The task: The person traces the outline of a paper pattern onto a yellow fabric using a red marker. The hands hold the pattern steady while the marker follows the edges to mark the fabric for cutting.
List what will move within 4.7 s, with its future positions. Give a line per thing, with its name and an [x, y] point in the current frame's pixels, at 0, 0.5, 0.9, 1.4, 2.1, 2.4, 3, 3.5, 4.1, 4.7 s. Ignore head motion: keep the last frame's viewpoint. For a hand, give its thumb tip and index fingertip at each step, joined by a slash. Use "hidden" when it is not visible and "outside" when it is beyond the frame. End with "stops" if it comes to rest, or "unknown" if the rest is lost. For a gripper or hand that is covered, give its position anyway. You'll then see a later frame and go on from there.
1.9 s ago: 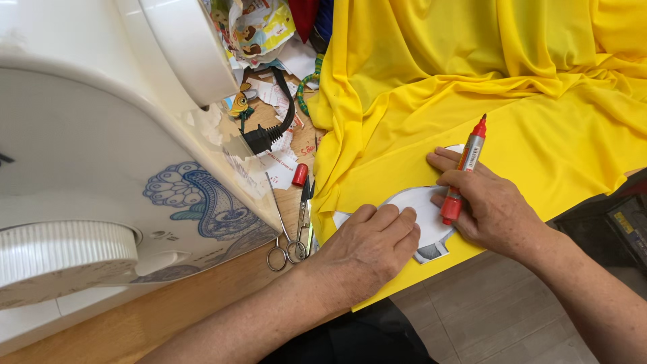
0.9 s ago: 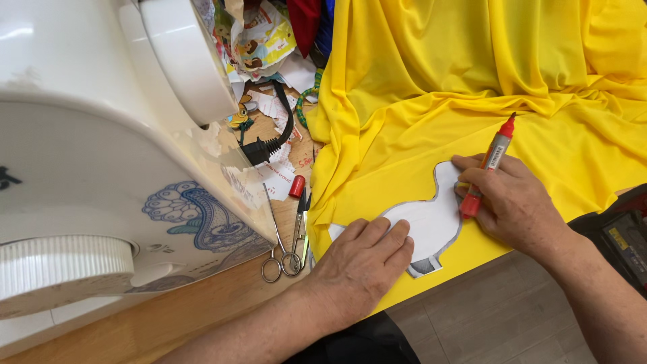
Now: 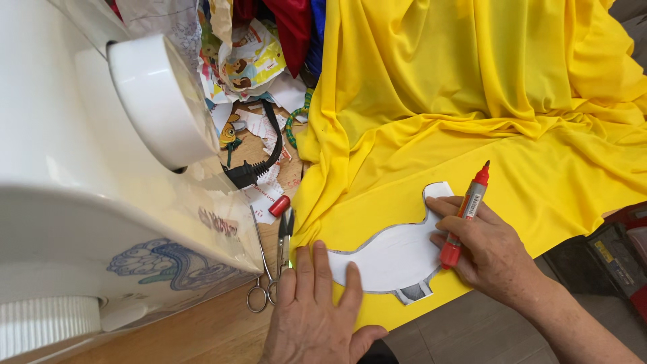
red marker: [466, 214] [490, 206] [502, 197] [467, 206] [468, 220] [489, 201] [445, 233] [439, 235] [444, 237] [446, 236]
white paper pattern: [394, 257] [405, 243] [402, 237] [398, 246] [395, 245] [398, 241] stops
left hand: [385, 329]/[351, 265] [434, 242]/[439, 240] [432, 246]/[438, 229] [394, 280]/[395, 253] [389, 261]/[391, 257] [391, 263]/[387, 264] [399, 258]/[396, 260] stops
right hand: [436, 241]/[441, 231] [454, 235]/[458, 221] [461, 221]/[468, 210] [431, 237]/[438, 222] [462, 239]/[464, 189] [490, 205]/[478, 184] [418, 232]/[441, 224] [413, 234]/[433, 227] [417, 234]/[438, 228] [418, 233]/[439, 228]

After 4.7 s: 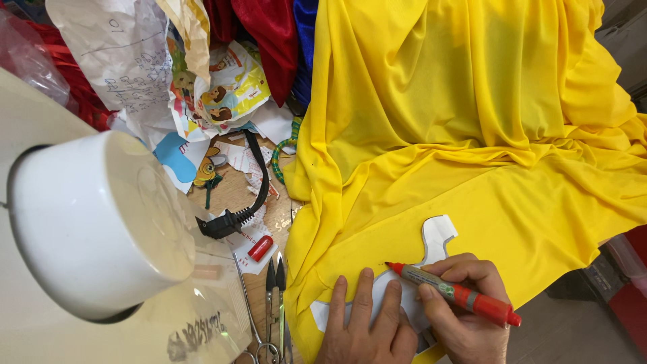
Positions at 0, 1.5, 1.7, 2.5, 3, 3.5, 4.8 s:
red marker: [454, 292] [443, 294] [449, 293] [458, 291] [465, 291] [479, 286] [490, 287]
left hand: [406, 318]/[400, 322] [406, 322]/[404, 318] [400, 321]/[400, 295] [404, 313]/[401, 319] stops
right hand: [423, 287]/[446, 282] [414, 293]/[435, 287] [419, 288]/[442, 283] [428, 285]/[449, 282] [435, 281]/[458, 281] [447, 283]/[469, 278] [460, 276]/[485, 277]

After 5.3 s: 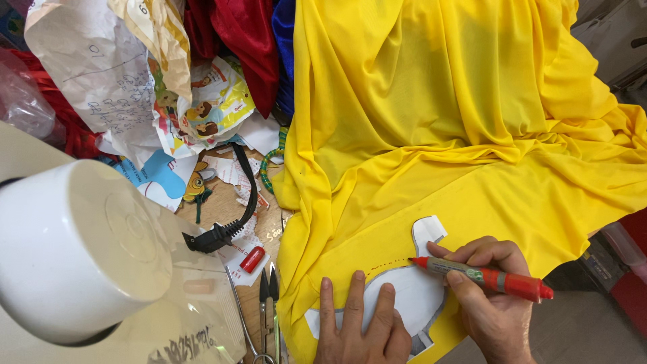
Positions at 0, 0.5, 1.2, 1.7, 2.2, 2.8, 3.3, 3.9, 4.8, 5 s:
red marker: [481, 276] [481, 275] [485, 275] [481, 275] [479, 270] [480, 242] [474, 249] [479, 243] [477, 237] [475, 237]
right hand: [453, 272]/[473, 270] [451, 270]/[471, 267] [456, 268]/[477, 268] [452, 268]/[472, 265] [451, 266]/[473, 261] [454, 245]/[469, 241] [449, 254]/[463, 244] [453, 247]/[469, 239] [451, 241]/[469, 234] [451, 242]/[468, 233]

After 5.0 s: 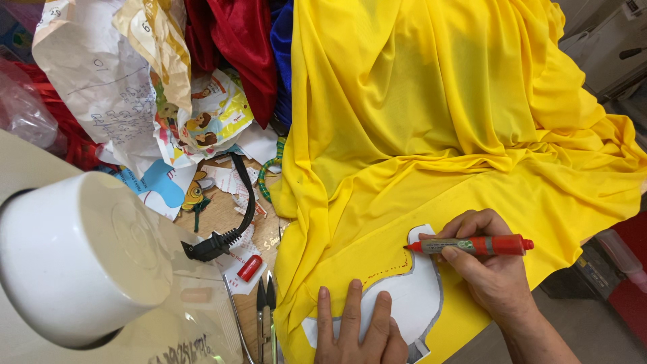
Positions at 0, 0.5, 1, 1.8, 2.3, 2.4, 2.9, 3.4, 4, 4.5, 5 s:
red marker: [469, 246] [468, 243] [474, 239] [473, 236] [476, 235] [480, 235] [479, 293] [461, 289] [462, 286] [457, 280] [461, 277]
left hand: [397, 322]/[391, 329] [397, 322]/[392, 329] [395, 324]/[391, 332] [422, 300]/[419, 307] [373, 311]/[378, 312] [361, 312]/[373, 309] outside/[369, 309] outside/[371, 322] [366, 329]/[374, 330] [380, 323]/[377, 329] [426, 296]/[426, 283]
right hand: [445, 251]/[462, 241] [444, 246]/[462, 236] [450, 240]/[469, 232] [451, 239]/[469, 229] [453, 237]/[471, 227] [458, 235]/[476, 227] [460, 305]/[449, 288] [433, 304]/[439, 292] [434, 303]/[439, 290] [432, 309]/[436, 285] [439, 310]/[438, 279]

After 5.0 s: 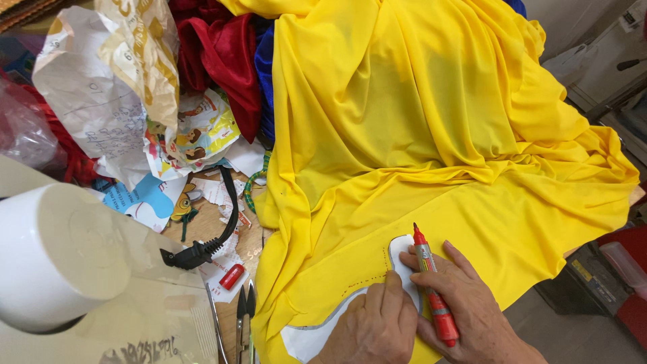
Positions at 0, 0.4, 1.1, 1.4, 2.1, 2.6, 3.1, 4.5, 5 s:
red marker: [433, 284] [446, 271] [445, 244] [436, 221] [459, 254] [443, 266] [437, 272] [446, 267] [444, 269]
left hand: [399, 303]/[401, 291] [411, 298]/[408, 294] [410, 298]/[406, 280] [410, 289]/[406, 282] [409, 294]/[404, 273] [399, 310]/[389, 283] stops
right hand: [411, 317]/[411, 286] [421, 308]/[423, 270] [422, 256]/[418, 235] [407, 239]/[409, 211] [443, 256]/[440, 247] [417, 275]/[434, 260] [413, 280]/[428, 267] [419, 269]/[436, 261] [418, 273]/[434, 265]

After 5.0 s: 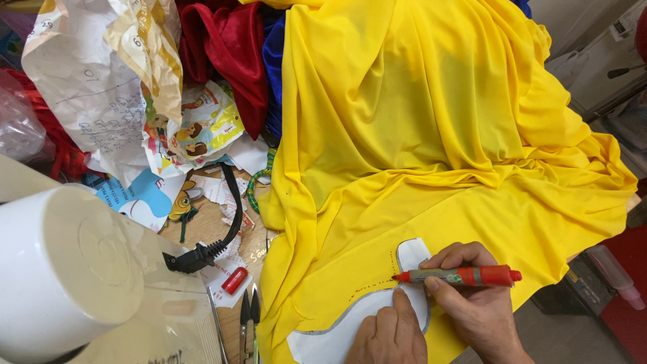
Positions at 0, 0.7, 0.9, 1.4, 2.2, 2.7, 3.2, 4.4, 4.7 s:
red marker: [457, 276] [460, 276] [470, 271] [464, 275] [456, 282] [469, 260] [454, 254] [456, 249] [455, 248]
left hand: [409, 315]/[399, 288] [412, 317]/[399, 288] [407, 315]/[397, 293] [409, 320]/[397, 294] [410, 320]/[397, 293] [412, 317]/[413, 298] [411, 310]/[412, 272] [415, 303]/[414, 262] [416, 302]/[414, 265]
right hand: [430, 279]/[447, 272] [431, 279]/[449, 271] [440, 272]/[460, 264] [434, 278]/[454, 270] [427, 282]/[447, 276] [442, 262]/[460, 254] [427, 258]/[444, 248] [429, 250]/[443, 243] [429, 247]/[443, 240]

